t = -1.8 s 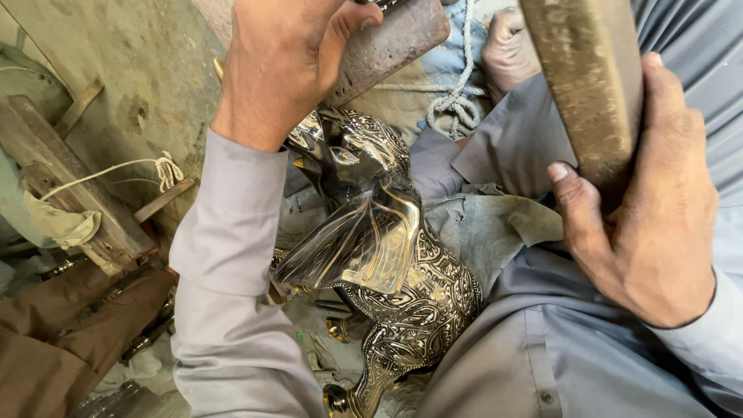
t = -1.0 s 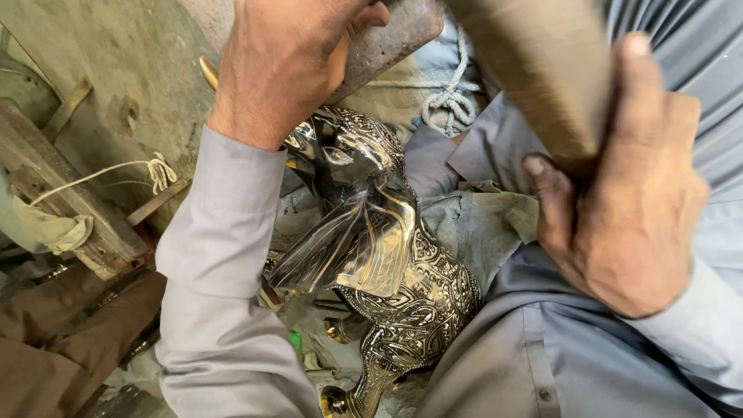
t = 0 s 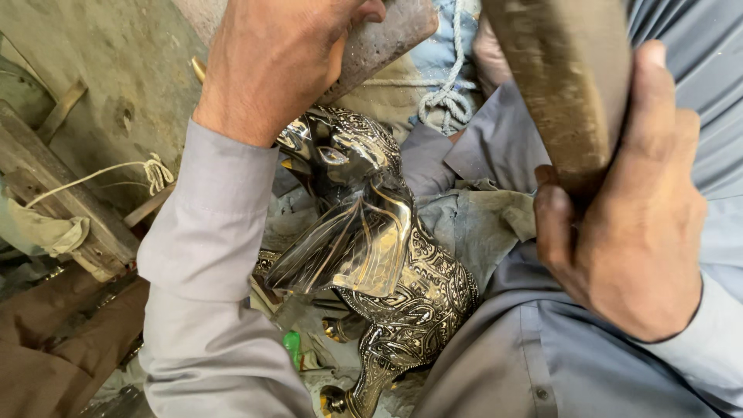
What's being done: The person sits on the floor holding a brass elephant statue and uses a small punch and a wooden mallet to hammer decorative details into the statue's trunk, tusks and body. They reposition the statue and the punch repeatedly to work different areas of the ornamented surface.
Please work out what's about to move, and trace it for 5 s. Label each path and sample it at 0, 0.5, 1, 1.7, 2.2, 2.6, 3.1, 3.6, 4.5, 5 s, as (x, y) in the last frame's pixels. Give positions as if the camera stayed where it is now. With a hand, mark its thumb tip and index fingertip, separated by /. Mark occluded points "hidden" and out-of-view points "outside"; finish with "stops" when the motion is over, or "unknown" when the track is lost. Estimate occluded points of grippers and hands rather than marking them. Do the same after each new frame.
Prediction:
wooden mallet stick: (562, 81) (533, 78) (581, 69) (513, 77) (600, 96) (528, 85) (576, 98) (572, 82) (486, 76) (537, 84)
left hand: (344, 17)/(362, 9) (353, 11)/(366, 7) (354, 15)/outside (337, 24)/(357, 14) (332, 25)/(355, 16) (331, 26)/(353, 16) (332, 18)/(358, 13) unknown
right hand: (570, 179)/(657, 73) (563, 179)/(644, 65) (575, 159)/(682, 45) (527, 167)/(619, 53) (531, 163)/(639, 45) (533, 174)/(628, 71) (539, 177)/(626, 71) (552, 164)/(671, 63) (515, 179)/(616, 78) (537, 173)/(612, 55)

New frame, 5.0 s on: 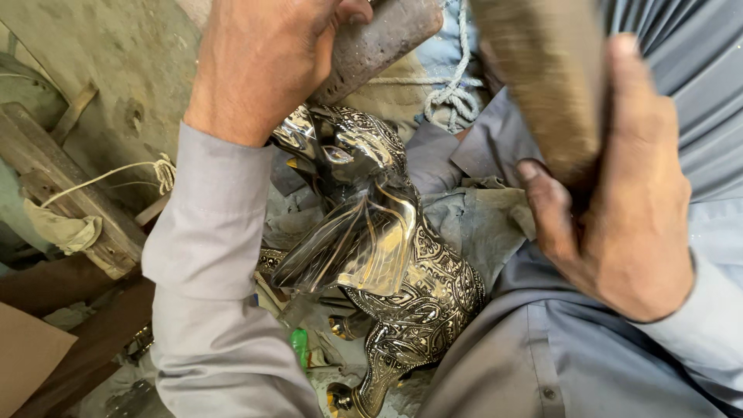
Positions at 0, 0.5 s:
wooden mallet stick: (546, 81) (578, 77)
left hand: (325, 20)/(349, 13) (328, 15)/(334, 5)
right hand: (546, 172)/(624, 51) (588, 167)/(673, 50)

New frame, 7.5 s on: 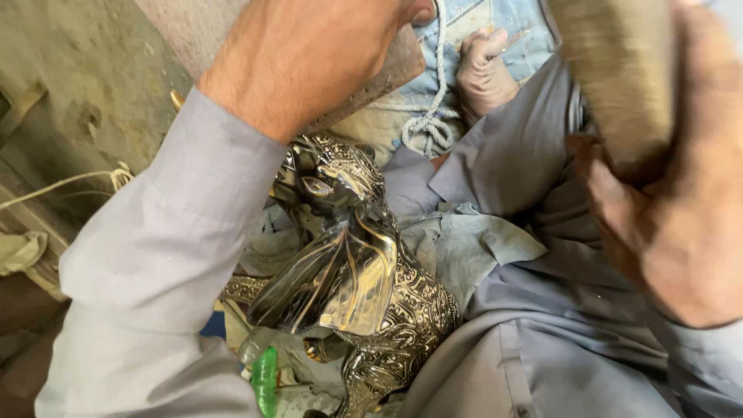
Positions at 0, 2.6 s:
wooden mallet stick: (615, 75) (654, 80)
left hand: (394, 22)/(404, 13) (380, 37)/outside
right hand: (582, 136)/outside (594, 152)/(649, 47)

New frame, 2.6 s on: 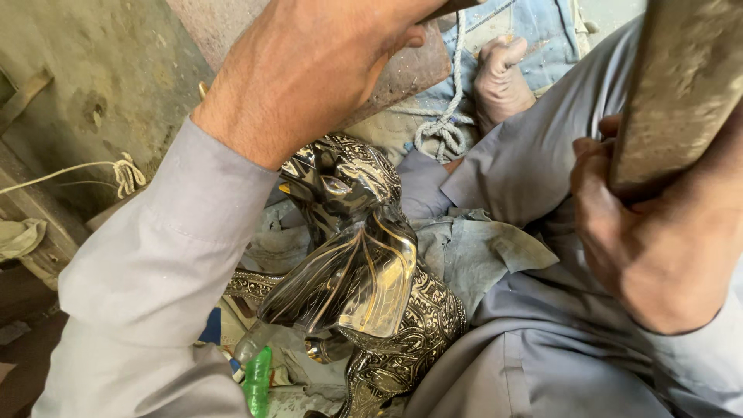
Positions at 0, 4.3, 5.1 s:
wooden mallet stick: (679, 93) (683, 9) outside
left hand: (404, 37)/outside (372, 27)/outside (365, 24)/outside
right hand: (612, 162)/(678, 59) (606, 107)/(678, 3) (583, 78)/outside

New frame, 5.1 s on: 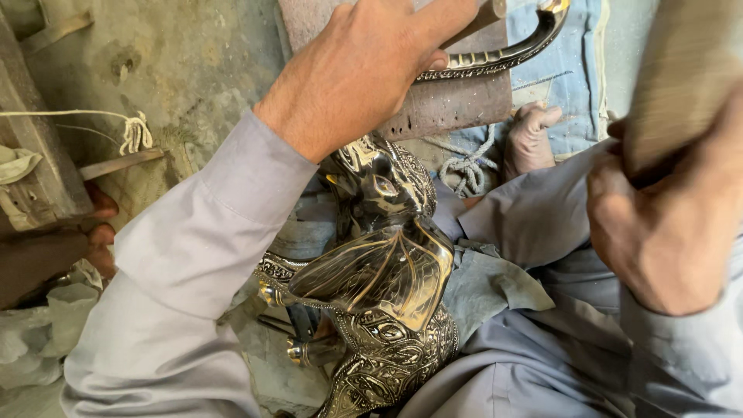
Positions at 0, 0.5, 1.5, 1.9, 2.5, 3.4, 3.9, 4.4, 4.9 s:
wooden mallet stick: (679, 93) (669, 99) outside outside outside (564, 37) (560, 26) outside (550, 28)
small metal punch: (476, 22) (466, 29) (450, 19) (428, 30) (414, 37) (395, 43) (385, 47) (380, 47) (369, 66)
left hand: (434, 57)/(464, 8) (427, 63)/(452, 11) (421, 56)/(431, 16) (415, 58)/(411, 30) (403, 66)/(402, 24) (382, 78)/(382, 42) (386, 76)/(381, 35) (381, 74)/(373, 43) (375, 77)/(361, 45)
right hand: (606, 150)/(688, 54) (613, 170)/(663, 109) (631, 53)/outside (587, 52)/outside (592, 45)/outside (570, 66)/outside (563, 66)/outside (573, 53)/outside (572, 51)/outside

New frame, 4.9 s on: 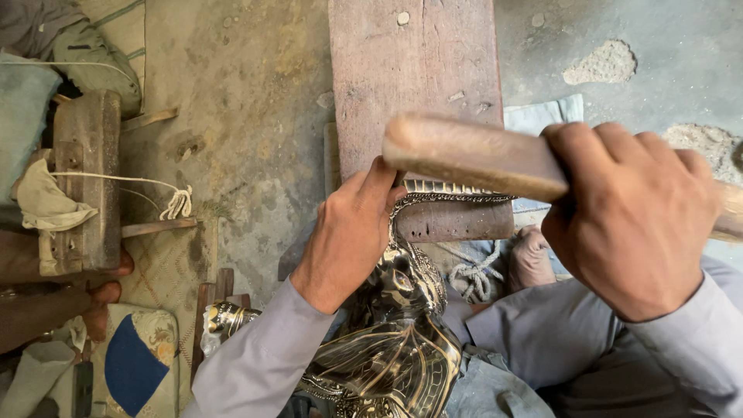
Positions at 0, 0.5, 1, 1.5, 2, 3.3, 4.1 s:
wooden mallet stick: (546, 171) (535, 137) (533, 169) (492, 149) (481, 153) (474, 166) (532, 191)
small metal punch: (398, 179) (394, 171) (381, 180) (377, 178) (376, 183) hidden (393, 193)
left hand: (401, 187)/(394, 163) (394, 188)/(386, 164) (389, 189)/(375, 163) (386, 194)/(371, 168) (387, 198)/(372, 189) (393, 211)/(372, 209) (402, 205)/(394, 178)
right hand: (565, 189)/(553, 146) (560, 187)/(557, 133) (551, 188)/(544, 142) (532, 184)/(528, 127) (526, 184)/(521, 130) (527, 193)/(513, 138) (541, 216)/(556, 177)

